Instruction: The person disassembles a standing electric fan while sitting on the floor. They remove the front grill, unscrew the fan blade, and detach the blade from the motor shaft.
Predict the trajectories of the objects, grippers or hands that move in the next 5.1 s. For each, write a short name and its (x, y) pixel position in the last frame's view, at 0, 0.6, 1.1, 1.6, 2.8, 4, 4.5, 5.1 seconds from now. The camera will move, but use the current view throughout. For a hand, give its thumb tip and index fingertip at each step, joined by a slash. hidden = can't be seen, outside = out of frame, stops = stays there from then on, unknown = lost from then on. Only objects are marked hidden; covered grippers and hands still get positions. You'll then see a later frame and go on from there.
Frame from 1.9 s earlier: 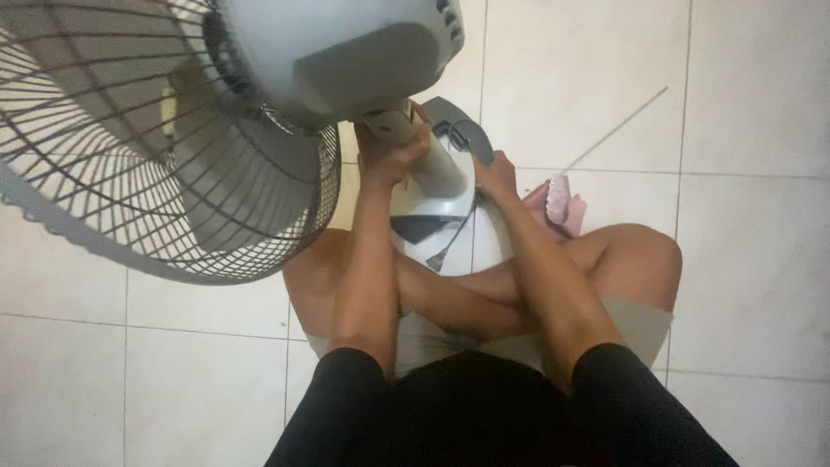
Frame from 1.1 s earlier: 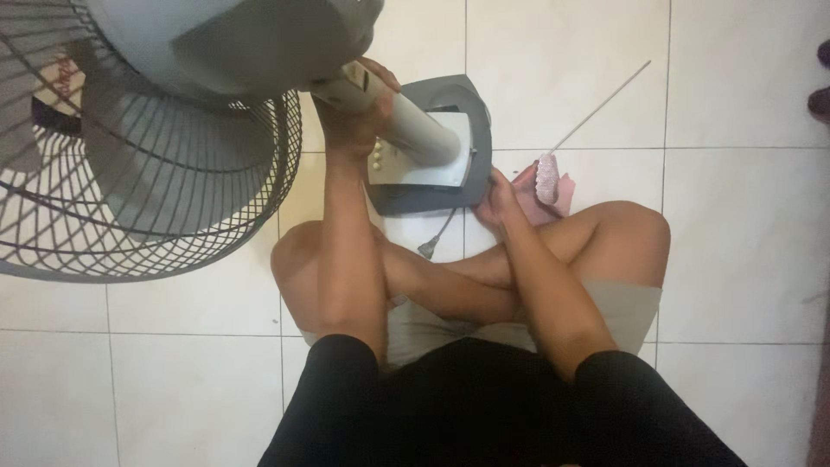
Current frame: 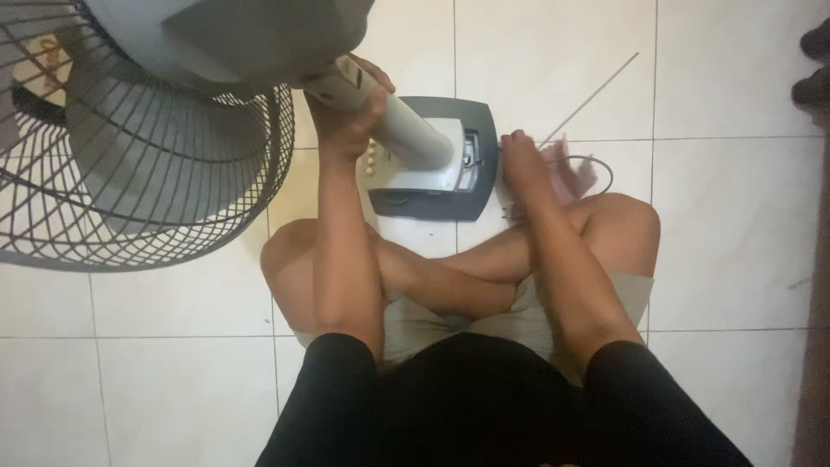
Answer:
grey electric fan: (233, 71) (247, 78) (237, 75) (239, 80) (247, 85) (279, 100) (304, 105) (308, 97)
dark grey fan base: (432, 161) (413, 165) (411, 164) (423, 165) (430, 154) stops
grey power cord with plug: (564, 160) (545, 197) (554, 197) (543, 194) (575, 150) (585, 150) (592, 148) (582, 134)
left hand: (389, 94)/(367, 76) (398, 90)/(381, 81) (392, 90)/(377, 84) (386, 95)/(370, 83) (392, 96)/(377, 87) (411, 105)/(403, 80) (436, 111)/(431, 101) (451, 101)/(447, 84)
right hand: (503, 155)/(502, 145) (484, 165)/(491, 163) (483, 182)/(491, 178) (494, 166)/(495, 152) (497, 179)/(507, 172) (530, 164)/(540, 168) (497, 178)/(498, 166) (432, 163)/(452, 99)

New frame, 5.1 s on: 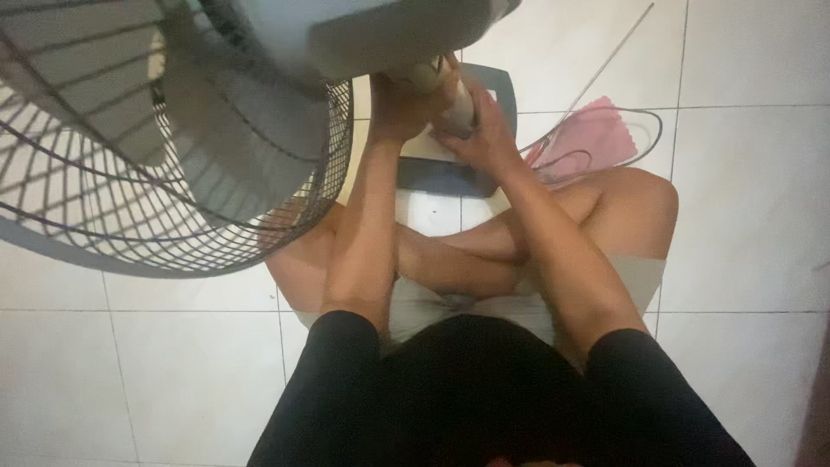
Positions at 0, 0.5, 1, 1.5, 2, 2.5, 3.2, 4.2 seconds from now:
grey electric fan: (305, 71) (291, 72) (298, 71) (308, 66) (273, 69) (279, 63) (289, 66) (305, 72)
left hand: (458, 76)/(454, 58) (461, 71)/(457, 65) (462, 79)/(450, 53) (464, 76)/(446, 54) (439, 74)/(431, 61) (438, 79)/(430, 68) (446, 84)/(432, 59) (451, 75)/(440, 72)
right hand: (437, 143)/(458, 73) (441, 131)/(462, 80) (442, 134)/(462, 76) (439, 129)/(461, 78) (521, 154)/(522, 124) (505, 167)/(513, 151) (513, 143)/(524, 154) (473, 172)/(489, 117)

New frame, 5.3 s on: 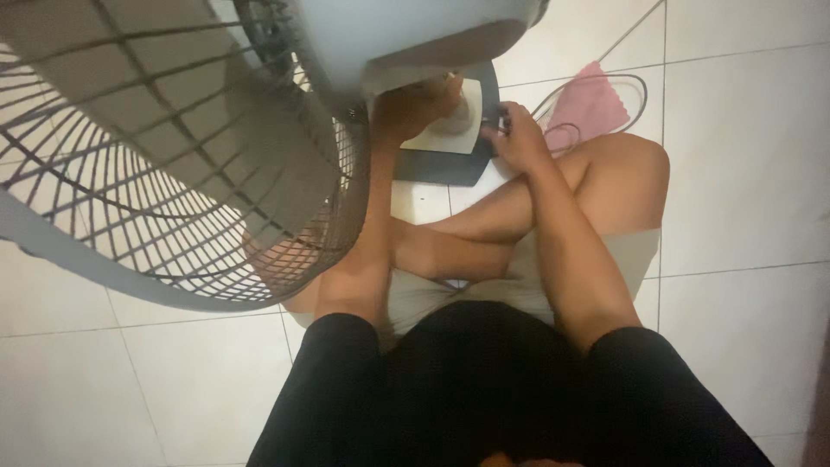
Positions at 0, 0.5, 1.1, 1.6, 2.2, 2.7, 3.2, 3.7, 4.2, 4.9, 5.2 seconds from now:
grey electric fan: (324, 78) (318, 85) (305, 91) (298, 66) (268, 74) (264, 80) (279, 76) (347, 59) (431, 36) (558, 5) (558, 13)
dark grey fan base: (441, 125) (451, 129) (448, 127) (445, 126) (449, 134) (447, 124) (454, 122) (430, 143) (390, 131) (352, 124) (339, 121)
left hand: (460, 84)/(437, 58) (455, 93)/(431, 67) (451, 99)/(427, 72) (452, 76)/(404, 68) (358, 137)/(342, 123) (388, 146)/(378, 136) (394, 132)/(388, 125) (354, 119)/(353, 112) (350, 125)/(363, 144) (325, 126)/(341, 123) (328, 107)/(338, 99)
right hand: (484, 131)/(499, 103) (500, 126)/(508, 137) (470, 124)/(496, 153) (473, 128)/(503, 133) (446, 172)/(474, 102) (448, 156)/(468, 110) (452, 154)/(470, 112) (373, 137)/(385, 113) (385, 98)/(384, 86) (513, 14)/outside (535, 16)/(536, 3)

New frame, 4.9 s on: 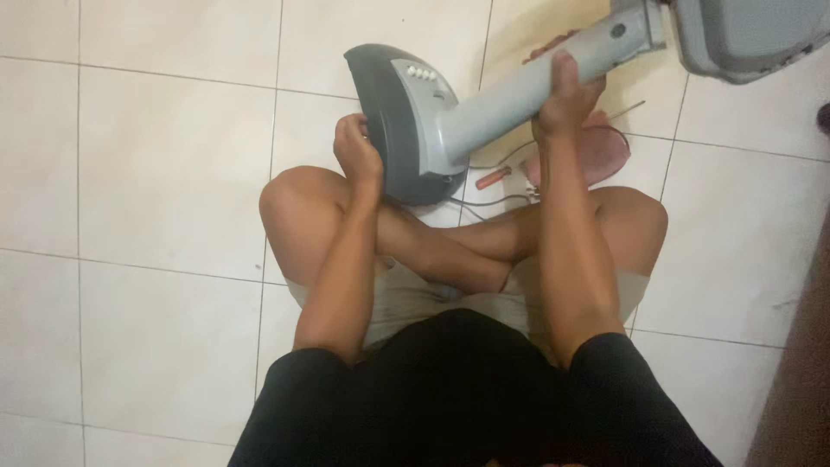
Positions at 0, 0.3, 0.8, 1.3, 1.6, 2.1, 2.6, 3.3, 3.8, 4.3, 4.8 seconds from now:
grey electric fan: (597, 54) (596, 62) (588, 62) (587, 59) (636, 41) (555, 91) (548, 80) (543, 111) (603, 62) (583, 67) (613, 68)
dark grey fan base: (405, 125) (401, 123) (408, 124) (418, 100) (481, 90) (547, 120) (530, 112) (531, 137) (478, 123) (434, 122) (472, 124)
left hand: (353, 121)/(367, 121) (366, 103)/(373, 98) (380, 100)/(401, 100) (399, 71)/(397, 37) (561, 167)/(541, 113) (523, 259)/(519, 227) (562, 208)/(511, 123) (421, 129)/(411, 90) (464, 206)/(419, 120) (508, 193)/(460, 116) (504, 220)/(473, 149)
right hand: (559, 54)/(569, 36) (574, 60)/(574, 48) (576, 59)/(566, 52) (589, 51)/(574, 43) (610, 78)/(580, 72) (589, 129)/(557, 122) (589, 135)/(554, 128) (603, 131)/(565, 122) (584, 118)/(544, 111) (571, 107)/(522, 95) (583, 108)/(529, 91)

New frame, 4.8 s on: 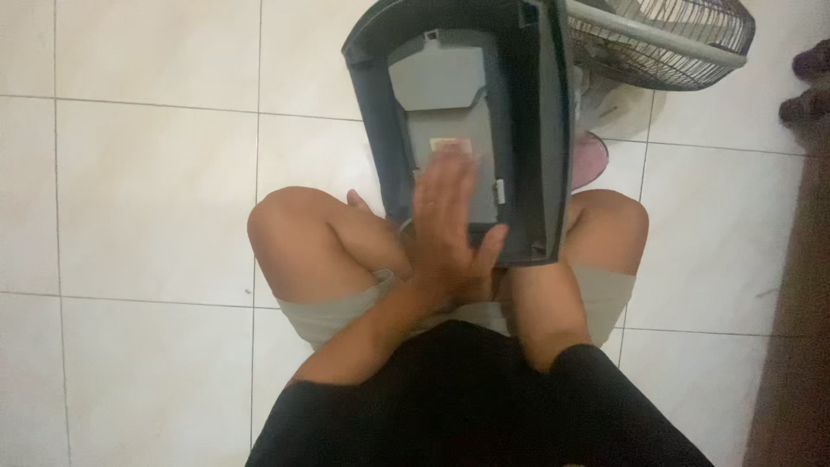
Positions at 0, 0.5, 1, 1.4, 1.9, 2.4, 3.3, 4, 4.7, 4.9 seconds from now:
grey electric fan: (597, 71) (577, 72) (592, 72) (602, 62) (604, 54) (623, 54) (594, 56) (560, 66) (600, 73) (619, 69)
dark grey fan base: (460, 130) (441, 130) (462, 125) (470, 129) (485, 121) (495, 120) (470, 138) (402, 107) (402, 69) (413, 64)
grey power cord with plug: (377, 212) (377, 212) (377, 212) (377, 212) (377, 212) (377, 212) (387, 187) (592, 136) stops
left hand: (503, 226)/(468, 158) (474, 218)/(394, 168) (480, 218)/(406, 158) (480, 214)/(416, 159) (484, 216)/(423, 150) (463, 205)/(441, 182) (484, 229)/(460, 215) (462, 214)/(421, 160) (416, 155)/(391, 120) (418, 147)/(390, 118)
right hand: (569, 111)/(516, 95) (554, 121)/(501, 108) (524, 147)/(474, 141) (523, 151)/(475, 147) (525, 143)/(477, 138) (534, 139)/(485, 135) (528, 144)/(480, 142) (516, 109)/(480, 89) (521, 82)/(509, 75) (525, 82)/(519, 74)

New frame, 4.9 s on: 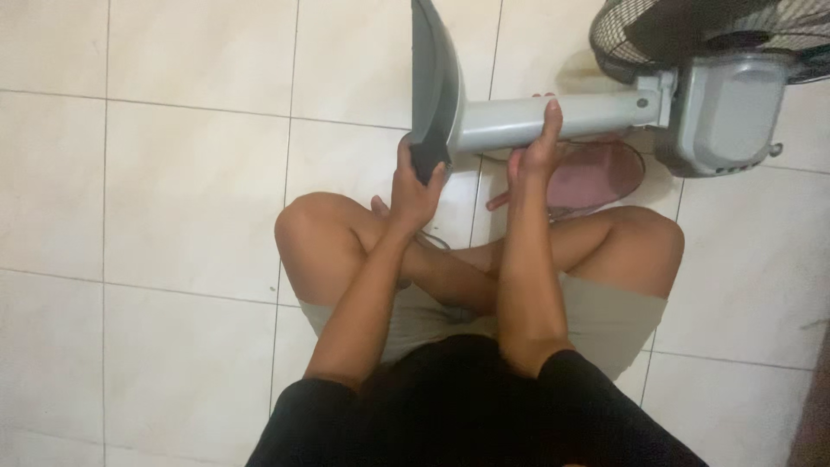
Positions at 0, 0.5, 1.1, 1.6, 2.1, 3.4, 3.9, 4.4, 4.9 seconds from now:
grey electric fan: (655, 93) (665, 99) (612, 73) (508, 60) (500, 51) (483, 63) (475, 68) (501, 73) (498, 70)
dark grey fan base: (437, 84) (449, 91) (455, 119) (451, 123) (447, 122) (450, 131) (452, 131) (449, 133) (438, 142)
pink cloth: (594, 176) (594, 176) (594, 176) (594, 176) (594, 176) (594, 176) (588, 210) (584, 187) (489, 194)
left hand: (439, 167)/(413, 136) (442, 150)/(413, 134) (439, 166)/(400, 139) (434, 167)/(399, 149) (438, 159)/(399, 150) (436, 162)/(388, 148) (416, 145)/(427, 169) (422, 149)/(411, 146) (481, 157)/(447, 108)
right hand: (553, 103)/(548, 94) (548, 103)/(567, 95) (483, 112)/(532, 102) (452, 133)/(454, 106) (457, 158)/(466, 127) (498, 166)/(517, 150) (568, 191)/(578, 192) (614, 164)/(615, 172) (492, 143)/(496, 144)

